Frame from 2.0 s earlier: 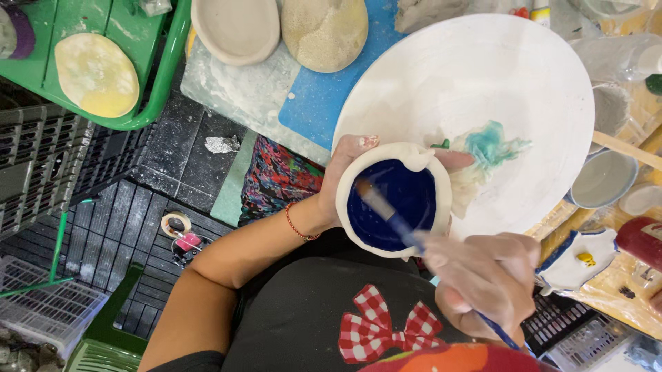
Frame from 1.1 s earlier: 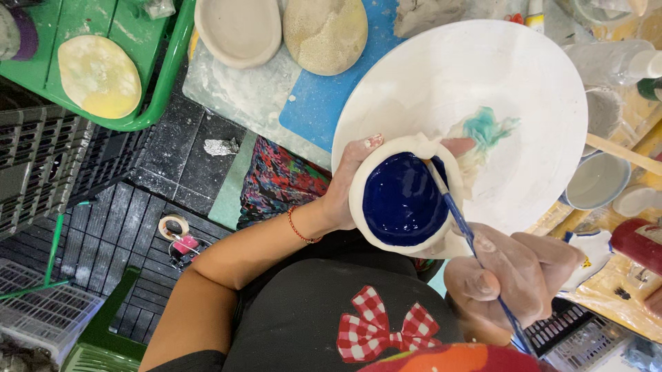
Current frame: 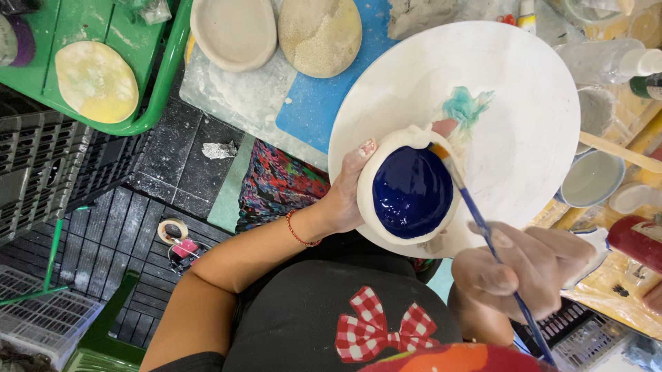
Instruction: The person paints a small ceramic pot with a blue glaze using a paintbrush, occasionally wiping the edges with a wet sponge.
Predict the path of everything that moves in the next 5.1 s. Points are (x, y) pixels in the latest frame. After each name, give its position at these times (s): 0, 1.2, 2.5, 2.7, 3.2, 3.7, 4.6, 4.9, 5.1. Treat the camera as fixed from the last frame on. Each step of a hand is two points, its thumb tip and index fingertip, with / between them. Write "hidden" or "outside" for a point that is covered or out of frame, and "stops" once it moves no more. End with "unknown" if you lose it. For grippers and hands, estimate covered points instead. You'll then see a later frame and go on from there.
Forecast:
small white ceramic pot with blue interior: (411, 189) (419, 198) (392, 208) (393, 208) (401, 200) (404, 202) (410, 205) (414, 209) (422, 208)
blue-handled paintbrush: (491, 248) (490, 276) (621, 248) (507, 191) (477, 233) (447, 228) (445, 269) (491, 256) (500, 241)
teal-stained white wiping sponge: (463, 112) (463, 112) (463, 112) (467, 170) (440, 190) (420, 183) (405, 240) (437, 210) (446, 191)
left hand: (370, 137)/(437, 138) (388, 166)/(438, 141) (367, 156)/(449, 171) (371, 152)/(443, 172) (368, 158)/(434, 153) (372, 170)/(433, 150) (385, 176)/(444, 164) (394, 176)/(446, 165) (410, 207)/(452, 165)
right hand: (502, 252)/(494, 239) (512, 297)/(503, 283) (561, 211)/(581, 190) (458, 194)/(481, 151) (435, 202)/(459, 192) (427, 194)/(432, 180) (424, 276)/(407, 236) (456, 236)/(442, 210) (461, 209)/(449, 190)

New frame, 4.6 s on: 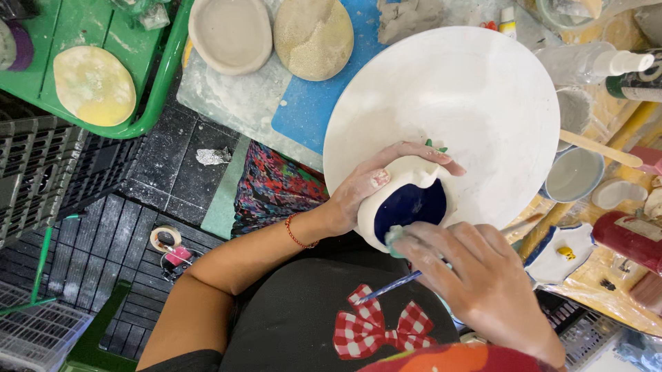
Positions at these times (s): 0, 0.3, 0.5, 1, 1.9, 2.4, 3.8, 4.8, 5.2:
small white ceramic pot with blue interior: (405, 205) (409, 209) (418, 208) (419, 212) (408, 206) (418, 216) (404, 226) (311, 108) (299, 98)
blue-handled paintbrush: (440, 267) (483, 253) (491, 238) (462, 254) (454, 270) (445, 277) (613, 190) (559, 153) (587, 248)
teal-stained white wiping sponge: (400, 240) (431, 210) (439, 191) (427, 237) (404, 232) (399, 244) (503, 165) outside outside
left hand: (381, 176)/(437, 165) (390, 176)/(439, 167) (405, 206)/(444, 167) (409, 242)/(437, 180) (382, 186)/(444, 156) (410, 221)/(455, 186) (364, 174)/(440, 154) (251, 83)/(300, 59) (245, 79)/(273, 53)
right hand: (419, 274)/(403, 235) (449, 235)/(436, 210) (454, 208)/(442, 190) (437, 264)/(433, 231) (429, 257)/(408, 235) (430, 277)/(407, 245) (526, 195)/(540, 157) (519, 108)/(546, 144) (588, 182)/(551, 219)

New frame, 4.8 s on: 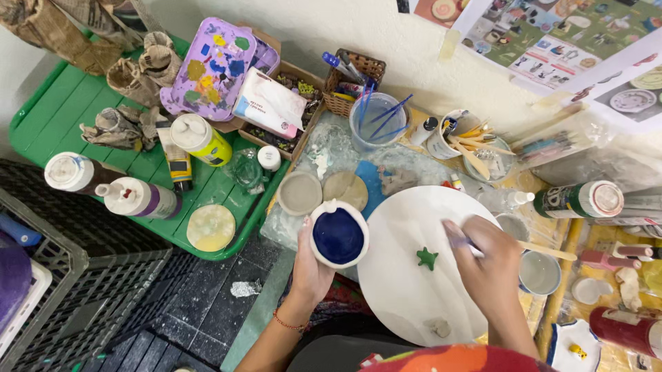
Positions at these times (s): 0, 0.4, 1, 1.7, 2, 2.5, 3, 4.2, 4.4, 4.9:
small white ceramic pot with blue interior: (338, 235) (329, 231) (291, 185) (214, 187) (222, 180) (221, 183) (205, 183) stops
blue-handled paintbrush: (472, 246) (511, 302) (353, 229) (296, 259) (304, 269) (296, 215) (349, 169) hidden hidden hidden
left hand: (304, 222)/(331, 209) (298, 221)/(313, 208) (250, 193)/(264, 171) (184, 200)/(188, 184) (194, 190)/(199, 176) (200, 194)/(197, 184) (248, 216)/(233, 196) (330, 218)/(346, 221) (342, 224)/(348, 240) (418, 269)/(424, 239)
right hand: (445, 225)/(465, 242) (493, 261)/(488, 288) (324, 238)/(316, 227) (280, 259)/(277, 252) (283, 264)/(281, 259) (287, 227)/(278, 213) (357, 163)/(344, 168) (403, 134)/(424, 94) (442, 197)/(454, 169) (456, 312)/(469, 290)

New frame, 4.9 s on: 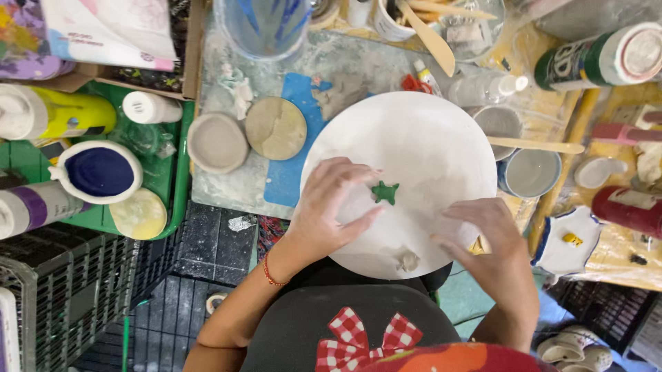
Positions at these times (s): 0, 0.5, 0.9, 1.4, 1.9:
small gray clay lump: (408, 260) (408, 260) (408, 260) (408, 260) (403, 239)
left hand: (377, 208)/(375, 173) (379, 207)/(387, 176) (375, 214)/(384, 172) (377, 208)/(372, 162) (385, 217)/(389, 179)
right hand: (437, 239)/(451, 212) (418, 239)/(423, 213) (396, 208)/(408, 192) (430, 211)/(429, 207) (408, 256)/(402, 233)

